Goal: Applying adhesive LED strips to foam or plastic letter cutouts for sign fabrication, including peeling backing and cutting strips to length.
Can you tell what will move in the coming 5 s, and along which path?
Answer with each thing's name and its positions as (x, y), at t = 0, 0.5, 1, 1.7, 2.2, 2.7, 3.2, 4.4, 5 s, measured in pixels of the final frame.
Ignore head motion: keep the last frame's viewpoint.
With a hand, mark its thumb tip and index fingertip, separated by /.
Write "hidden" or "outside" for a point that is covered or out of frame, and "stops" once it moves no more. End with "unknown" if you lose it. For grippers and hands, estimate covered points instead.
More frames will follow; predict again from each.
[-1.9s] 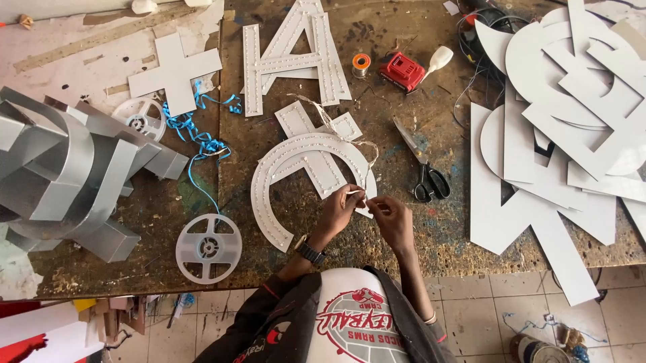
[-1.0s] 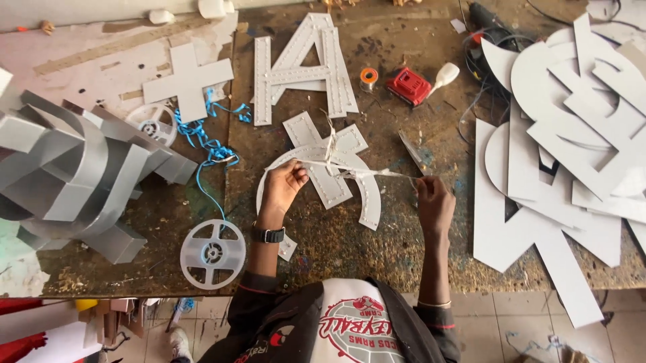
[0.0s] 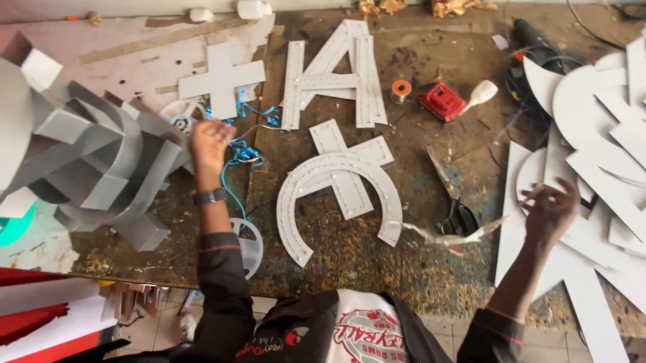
white LED strip length: (252, 128) (267, 158) (305, 168) (298, 174) (309, 199) (385, 226) (397, 215) (393, 213) (394, 207)
tangled white LED strip bundle: (451, 236) (393, 107) (322, 124) (316, 122) (326, 112) stops
left hand: (212, 124)/(216, 123) (238, 151)/(246, 151) (291, 193)/(291, 166) (277, 167)/(282, 155) (259, 154)/(251, 142) (372, 162)/(371, 160) (377, 166)/(376, 166) (369, 166)/(370, 165) (365, 167)/(370, 166)
right hand: (543, 190)/(557, 180) (420, 14)/(413, 30) (336, 99)/(347, 90) (324, 122)/(309, 89) (355, 237)/(351, 250) (409, 239)/(413, 245) (386, 186)/(389, 191) (397, 204)/(389, 215) (398, 202)/(390, 213)

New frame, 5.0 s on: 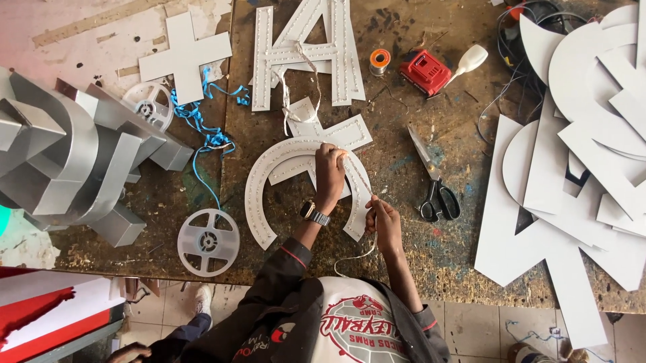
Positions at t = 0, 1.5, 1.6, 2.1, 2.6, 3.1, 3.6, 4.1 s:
white LED strip length: (371, 202) (359, 213) (350, 207) (311, 196) (352, 207) (368, 200) (369, 192) (369, 281)
left hand: (341, 160)/(346, 158) (313, 156)/(318, 146) (284, 149)/(287, 141) (216, 194)/(214, 180) (345, 243)/(359, 213) (321, 230)/(320, 211) (342, 230)/(346, 214) (297, 182)/(303, 179)
right hand: (375, 196)/(367, 208) (371, 221)/(364, 215) (376, 230)/(366, 226) (382, 198)/(368, 196) (360, 194)/(365, 181) (371, 239)/(382, 212) (347, 224)/(352, 218) outside

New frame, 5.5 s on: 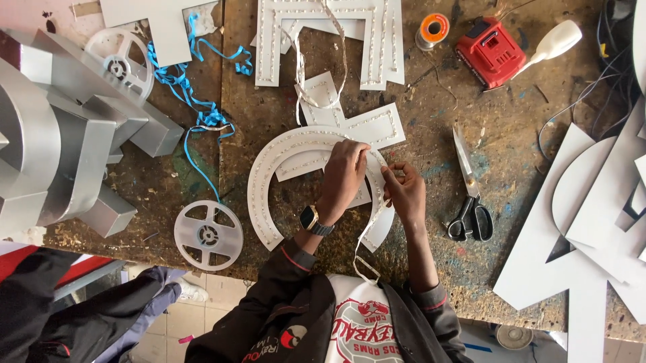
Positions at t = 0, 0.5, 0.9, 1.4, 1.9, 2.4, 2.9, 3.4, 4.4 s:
white LED strip length: (378, 210) (378, 212) (377, 213) (377, 213) (379, 213) (378, 212) (378, 210) (376, 213) (385, 231)
left hand: (363, 153)/(367, 149) (362, 151)/(366, 147) (374, 150)/(366, 145) (373, 151)/(367, 146) (367, 148)/(368, 144) (373, 153)/(369, 150) (367, 151)/(369, 148) (377, 153)/(371, 147) (377, 162)/(380, 160)
right hand: (384, 168)/(386, 171) (384, 169)/(387, 170) (384, 168)/(386, 171) (384, 169)/(387, 172) (386, 168)/(388, 170) (386, 168)/(386, 171) (387, 168)/(387, 171) (389, 176)/(389, 178) (391, 195)/(386, 203)

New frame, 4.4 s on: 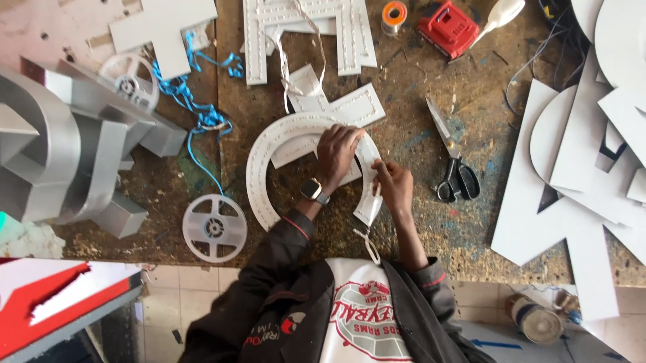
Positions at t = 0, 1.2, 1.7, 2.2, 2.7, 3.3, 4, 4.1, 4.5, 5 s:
white LED strip length: (376, 199) (373, 194) (379, 200) (377, 199) (380, 206) (378, 209) (376, 215) stops
left hand: (361, 136)/(363, 133) (351, 159)/(371, 146) (359, 168)/(375, 149) (371, 173)/(376, 153) (378, 189)/(384, 162) (377, 184)/(385, 167) (383, 183)/(384, 161) (384, 187)/(384, 163) (385, 192)/(385, 162) (388, 201)/(384, 161)
right hand: (376, 161)/(374, 172) (380, 160)/(378, 172) (382, 173)/(378, 185) (381, 172)/(377, 189) (374, 196)/(366, 208) (375, 199)/(369, 216) (374, 216)/(366, 235) (375, 216)/(364, 233) (372, 216)/(365, 233) (369, 218)/(362, 238)

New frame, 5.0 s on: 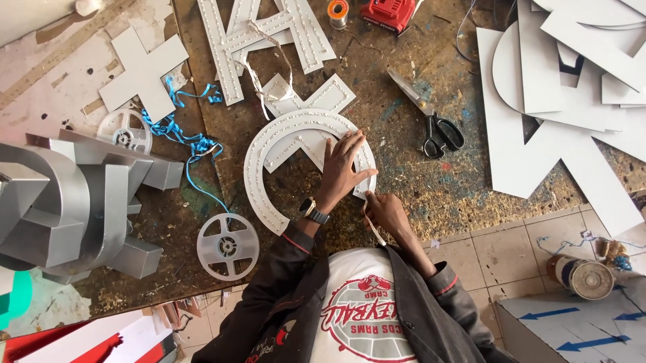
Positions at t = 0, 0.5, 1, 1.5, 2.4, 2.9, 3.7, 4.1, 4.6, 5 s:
black-handled scissors: (428, 112) (428, 112) (428, 112) (428, 112) (418, 146) (401, 220) (399, 237) (400, 231) stops
left hand: (379, 172)/(364, 136) (377, 188)/(364, 136) (375, 177)/(365, 136) (378, 180)/(363, 138) (354, 212)/(357, 210) (357, 217)/(361, 214) stops
right hand: (367, 193)/(366, 214) (360, 205)/(359, 222) (356, 213)/(358, 231) (363, 234)/(365, 226) (414, 154)/(424, 162) (425, 245)/(419, 246) (432, 254)/(423, 255) (425, 247)/(421, 247) (421, 246)/(418, 244) (421, 244)/(416, 241)

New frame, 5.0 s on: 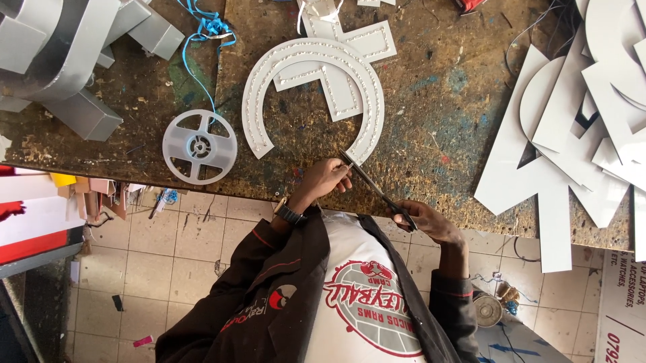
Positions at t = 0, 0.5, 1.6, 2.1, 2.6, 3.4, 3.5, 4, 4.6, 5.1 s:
black-handled scissors: (382, 195) (383, 195) (381, 194) (384, 197) (437, 141) stops
white LED strip length: (365, 147) (365, 149) (366, 146) (373, 128) stops
short white LED strip offcut: hidden hidden hidden (344, 172) (352, 156) (359, 151) (359, 151) (355, 146) (355, 148) (366, 151)
left hand: (347, 167)/(351, 174) (347, 167)/(351, 175) (347, 167)/(348, 172) (345, 169)/(344, 179) (355, 164)/(350, 161) (360, 152)/(360, 145) (360, 150)/(360, 144) (355, 150)/(350, 138) (350, 127)/(354, 127) (364, 149)/(369, 148)
right hand: (395, 216)/(389, 213) (395, 216)/(387, 212) (391, 213)/(390, 216) (394, 220)/(393, 216) (415, 162)/(425, 161) (359, 157)/(360, 156) (358, 159)/(359, 156) (358, 158)/(361, 158) (362, 142)/(365, 133) (372, 143)/(376, 143)

